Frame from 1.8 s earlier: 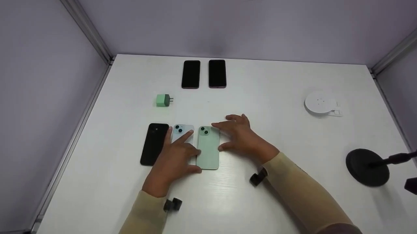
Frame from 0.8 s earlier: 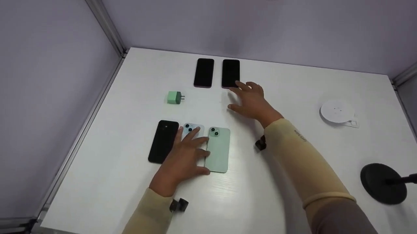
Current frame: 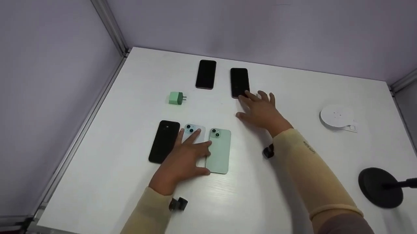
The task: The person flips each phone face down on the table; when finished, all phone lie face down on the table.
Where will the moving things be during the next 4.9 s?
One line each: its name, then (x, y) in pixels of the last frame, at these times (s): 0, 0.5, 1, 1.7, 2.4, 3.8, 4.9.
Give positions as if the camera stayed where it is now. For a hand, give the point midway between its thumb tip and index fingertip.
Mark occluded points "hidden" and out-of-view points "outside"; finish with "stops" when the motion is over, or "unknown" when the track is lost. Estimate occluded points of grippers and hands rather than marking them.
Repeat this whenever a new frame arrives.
pink smartphone: (240, 83) (257, 107) (262, 126) (265, 141) (265, 147) stops
left hand: (210, 163) (210, 162) (211, 162) (213, 162) (260, 160) (258, 160) unknown
right hand: (239, 104) (255, 129) (259, 149) (262, 167) (263, 175) (270, 137) (271, 136)

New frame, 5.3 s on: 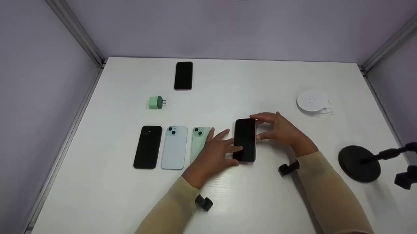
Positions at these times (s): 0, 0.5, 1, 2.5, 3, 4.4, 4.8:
pink smartphone: (245, 140) (247, 140) (246, 140) (240, 142) (235, 142) (229, 149) (229, 149)
left hand: (241, 153) (246, 151) (248, 153) (239, 152) (229, 150) (226, 162) (226, 164)
right hand: (253, 126) (253, 126) (251, 125) (242, 130) (239, 133) (234, 143) (234, 143)

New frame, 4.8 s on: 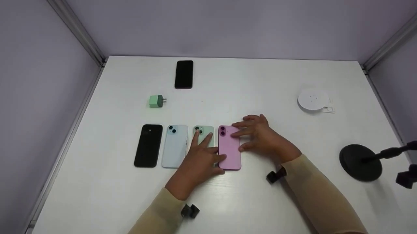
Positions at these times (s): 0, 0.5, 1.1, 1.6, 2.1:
right hand: (235, 141) (235, 142) (235, 142) (234, 141) (202, 107)

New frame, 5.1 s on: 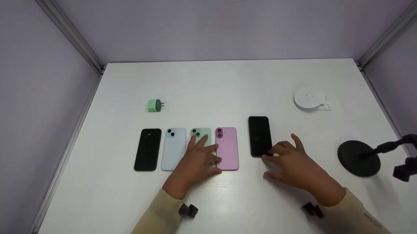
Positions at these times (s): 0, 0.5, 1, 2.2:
left hand: (222, 163) (244, 157) (257, 152) (257, 153)
right hand: (264, 164) (265, 167) (266, 167) (266, 130)

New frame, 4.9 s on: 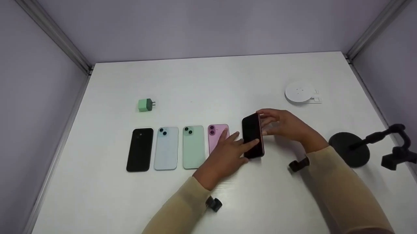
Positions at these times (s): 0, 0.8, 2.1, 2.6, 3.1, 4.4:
left hand: (254, 148) (251, 146) (248, 149) (244, 148) (244, 148) (250, 152)

